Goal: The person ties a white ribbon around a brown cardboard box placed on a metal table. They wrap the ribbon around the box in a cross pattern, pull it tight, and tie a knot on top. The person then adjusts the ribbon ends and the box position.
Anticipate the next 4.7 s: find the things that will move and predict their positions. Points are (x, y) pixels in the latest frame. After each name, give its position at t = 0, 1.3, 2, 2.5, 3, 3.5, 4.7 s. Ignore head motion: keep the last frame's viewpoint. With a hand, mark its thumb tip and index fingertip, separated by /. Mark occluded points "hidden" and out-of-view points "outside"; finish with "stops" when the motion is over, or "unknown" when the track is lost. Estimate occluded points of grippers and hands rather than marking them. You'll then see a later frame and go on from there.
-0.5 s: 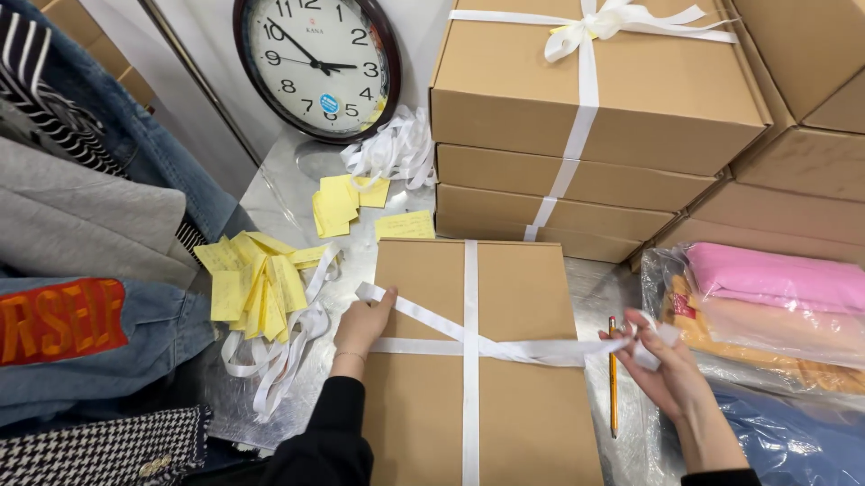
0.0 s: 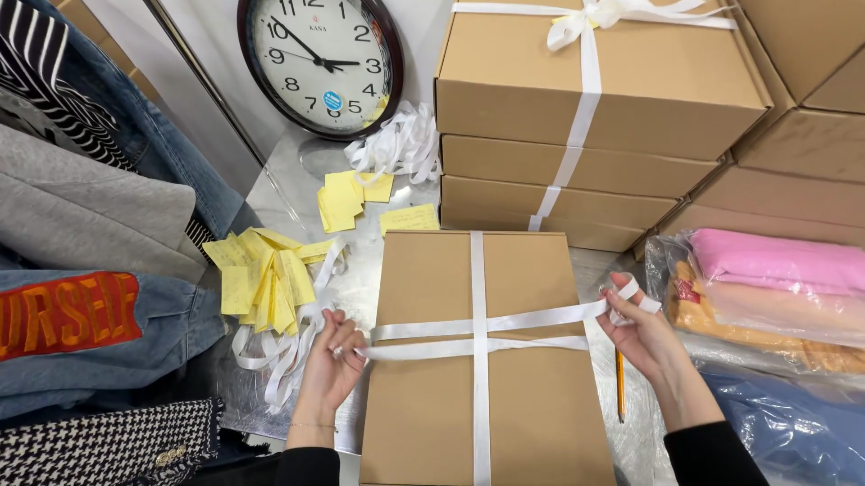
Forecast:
white ribbon: (480, 335) (479, 325) (478, 328) (475, 325) (485, 339) (497, 355) (477, 347)
left hand: (324, 310)/(339, 319) (437, 325)/(430, 332) (370, 313)/(366, 354) (358, 306)/(361, 311) (275, 278)/(290, 271) (493, 169)/(510, 153) (350, 353)/(325, 353)
right hand: (613, 296)/(614, 278) (518, 335)/(513, 343) (574, 290)/(577, 313) (579, 293)/(594, 302) (654, 318)/(645, 308) (552, 156)/(526, 167) (629, 356)/(648, 361)

